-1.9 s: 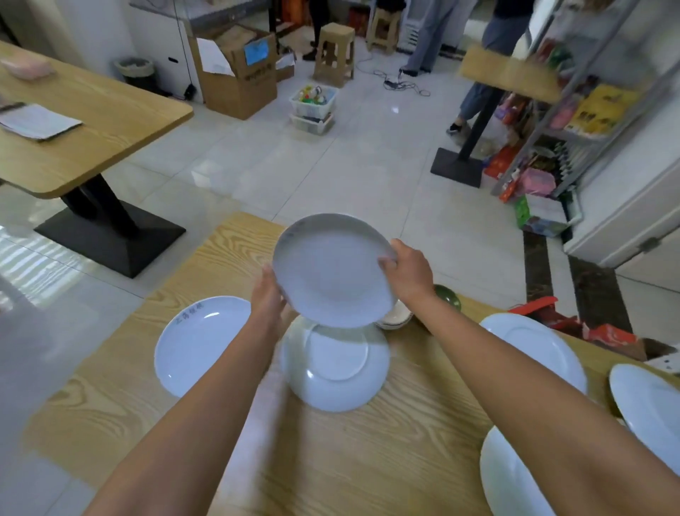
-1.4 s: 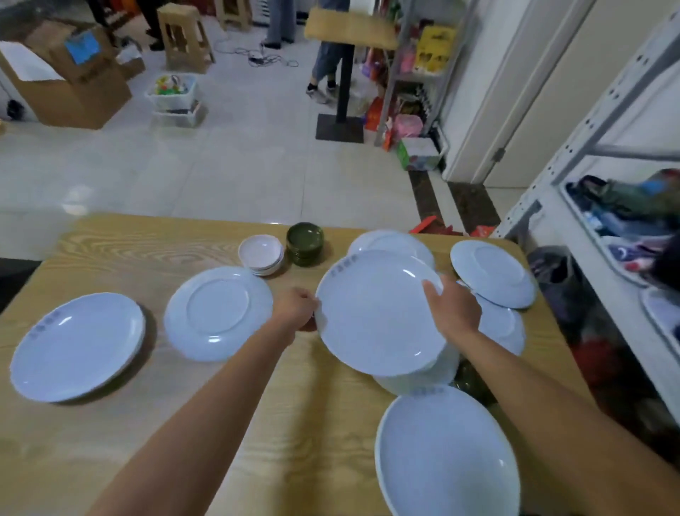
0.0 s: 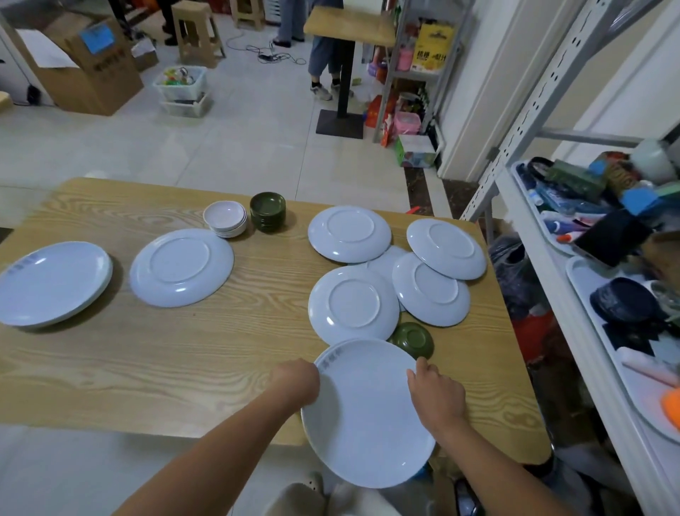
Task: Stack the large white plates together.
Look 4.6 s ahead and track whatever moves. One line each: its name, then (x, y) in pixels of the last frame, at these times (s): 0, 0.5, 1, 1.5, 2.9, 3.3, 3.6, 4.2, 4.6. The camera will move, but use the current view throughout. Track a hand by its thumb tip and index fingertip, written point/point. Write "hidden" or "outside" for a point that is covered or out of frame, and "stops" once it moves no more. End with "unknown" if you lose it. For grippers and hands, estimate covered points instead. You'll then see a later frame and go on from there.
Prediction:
medium white plate: (354, 304) (353, 303) (351, 305) (348, 278) (125, 289) (77, 286) (55, 282) stops
large white plate: (181, 266) (181, 266) (181, 266) (181, 266) (181, 266) (181, 266) (181, 266) (181, 266) (194, 297)
left hand: (303, 377)/(302, 378) (319, 309)/(304, 311) (330, 307)/(322, 317) (309, 287)/(314, 290) (62, 329)/(62, 324) (22, 311)/(19, 317) (4, 311)/(11, 319) (69, 318)/(72, 337) (138, 311)/(138, 322)
right hand: (409, 395)/(424, 392) (404, 300)/(403, 311) (384, 303)/(387, 307) (399, 272)/(388, 278) (146, 296)/(151, 293) (90, 288)/(99, 290) (85, 285)/(87, 285) (199, 291)/(185, 274) (228, 286)/(240, 274)

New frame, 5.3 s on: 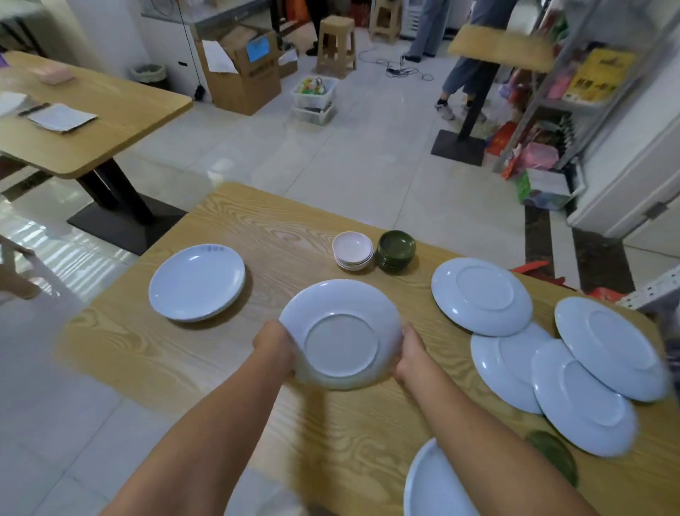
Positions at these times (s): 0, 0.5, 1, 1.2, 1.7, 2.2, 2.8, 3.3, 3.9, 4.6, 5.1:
large white plate: (341, 334) (459, 406) (465, 482) (461, 493) (470, 504) outside stops
large white plate: (610, 347) (610, 347) (610, 347) (610, 347) (610, 347) (610, 347) (610, 347) (610, 347) (594, 320) (537, 341) (466, 493)
left hand: (282, 326)/(287, 330) (411, 398)/(415, 396) (424, 451)/(435, 449) (420, 450)/(427, 457) (412, 457)/(415, 458) (414, 398)/(400, 386) (521, 371)/(520, 345) (552, 352)/(569, 317) (553, 334)/(555, 287) (475, 313)/(473, 334) (401, 463)/(399, 469)
right hand: (395, 321)/(384, 324) (539, 424)/(538, 394) (548, 489)/(551, 475) (552, 500)/(555, 490) (565, 509)/(559, 501) (621, 480)/(611, 480) (678, 419)/outside (644, 391)/(642, 349) outside/(677, 321) (655, 332)/(650, 338) (549, 479)/(560, 469)

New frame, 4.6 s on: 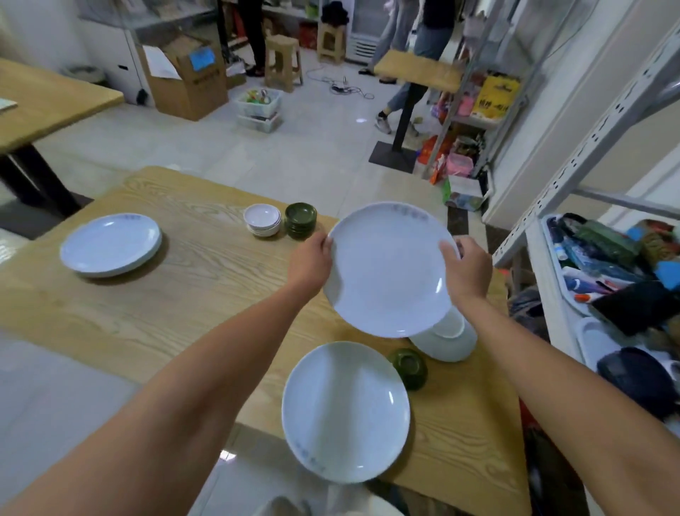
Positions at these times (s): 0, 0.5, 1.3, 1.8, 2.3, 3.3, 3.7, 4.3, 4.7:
large white plate: (390, 269) (345, 399) (348, 408) stops
medium white plate: (447, 336) (447, 336) (447, 336) (447, 336) (443, 315) (293, 284) (264, 286) (176, 263) (141, 257)
left hand: (326, 236)/(325, 252) (279, 366)/(280, 375) (331, 325)/(347, 292) (389, 319)/(419, 293) (406, 309)/(417, 286) (246, 309)/(256, 309) (220, 315)/(232, 310) (103, 260)/(105, 267) (64, 253)/(70, 261)
right hand: (444, 242)/(446, 250) (390, 366)/(403, 362) (453, 348)/(464, 340) (431, 359)/(449, 317) (456, 357)/(458, 328) (335, 307)/(331, 314) (305, 302)/(302, 301) (203, 266)/(205, 269) (165, 248)/(170, 254)

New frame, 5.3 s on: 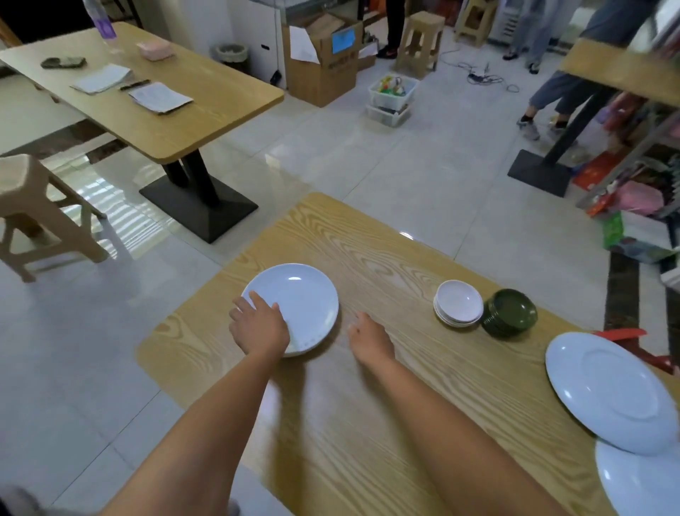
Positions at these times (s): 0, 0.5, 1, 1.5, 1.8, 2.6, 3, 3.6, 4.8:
large white plate: (613, 390) (613, 390) (613, 390) (601, 385) (642, 382) outside outside outside outside
left hand: (271, 304)/(248, 294) (487, 365)/(482, 330) (585, 422)/(619, 391) (578, 437)/(592, 404) (647, 373)/(665, 363) outside outside outside (639, 475)/(607, 464)
right hand: (353, 324)/(356, 318) (650, 473)/(643, 456) (661, 477)/outside (665, 466)/outside outside outside outside outside outside

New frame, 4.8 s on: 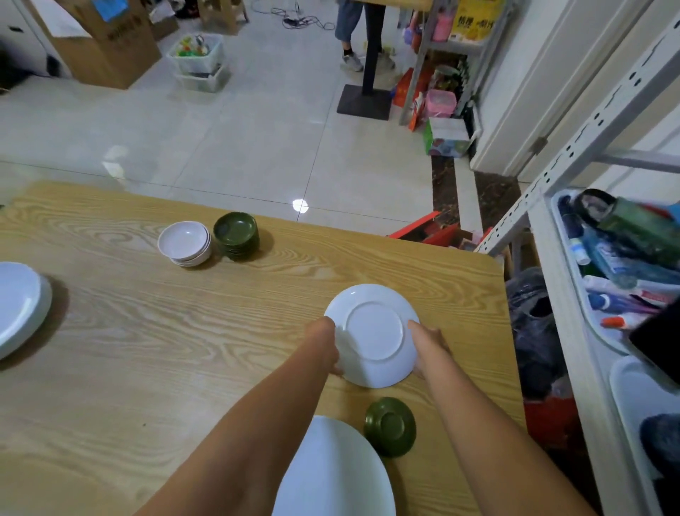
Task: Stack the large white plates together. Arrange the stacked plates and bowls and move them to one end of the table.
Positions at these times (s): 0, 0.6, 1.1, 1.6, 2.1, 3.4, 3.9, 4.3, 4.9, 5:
medium white plate: (372, 334) (300, 325) (90, 390) outside outside stops
small green bowl: (390, 426) (390, 426) (390, 426) (390, 426) (390, 426) (390, 426) (392, 429) (391, 414) (342, 376) (312, 371)
left hand: (334, 325)/(328, 327) (231, 340)/(237, 337) outside outside outside (303, 385)/(306, 348) (368, 416)/(360, 407) (375, 393)/(366, 388) (318, 366)/(314, 363) (290, 373)/(290, 376)
right hand: (405, 321)/(421, 331) (353, 300)/(351, 300) (136, 358)/(148, 340) (40, 355)/(43, 363) (24, 304)/(57, 303) (420, 421)/(435, 410) (407, 429)/(420, 422) (407, 421)/(407, 416) (360, 382)/(363, 368) (333, 378)/(338, 360)

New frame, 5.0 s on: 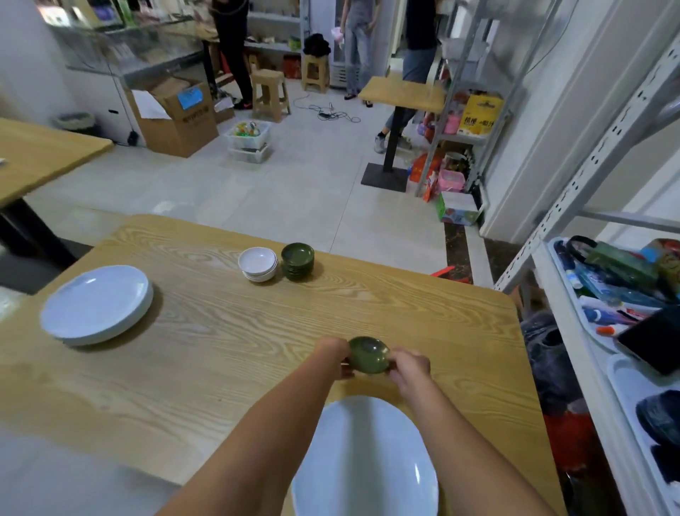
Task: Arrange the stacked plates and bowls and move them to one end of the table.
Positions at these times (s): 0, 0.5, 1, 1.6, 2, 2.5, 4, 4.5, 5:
small green bowl: (368, 354) (269, 337) (293, 271) (297, 253) stops
left hand: (350, 356)/(351, 356) (259, 342)/(256, 342) (274, 269)/(277, 271) (287, 251)/(281, 256) (204, 240)/(198, 221) (61, 246)/(55, 219) (62, 236)/(62, 216) (136, 210)/(152, 192) (133, 216)/(158, 201)
right hand: (384, 362)/(385, 352) (290, 341)/(292, 341) (308, 277)/(306, 282) (303, 259)/(314, 258) (277, 244)/(297, 239) (176, 241)/(204, 231) (167, 258)/(193, 255) (192, 264)/(214, 269) (135, 277)/(154, 295)

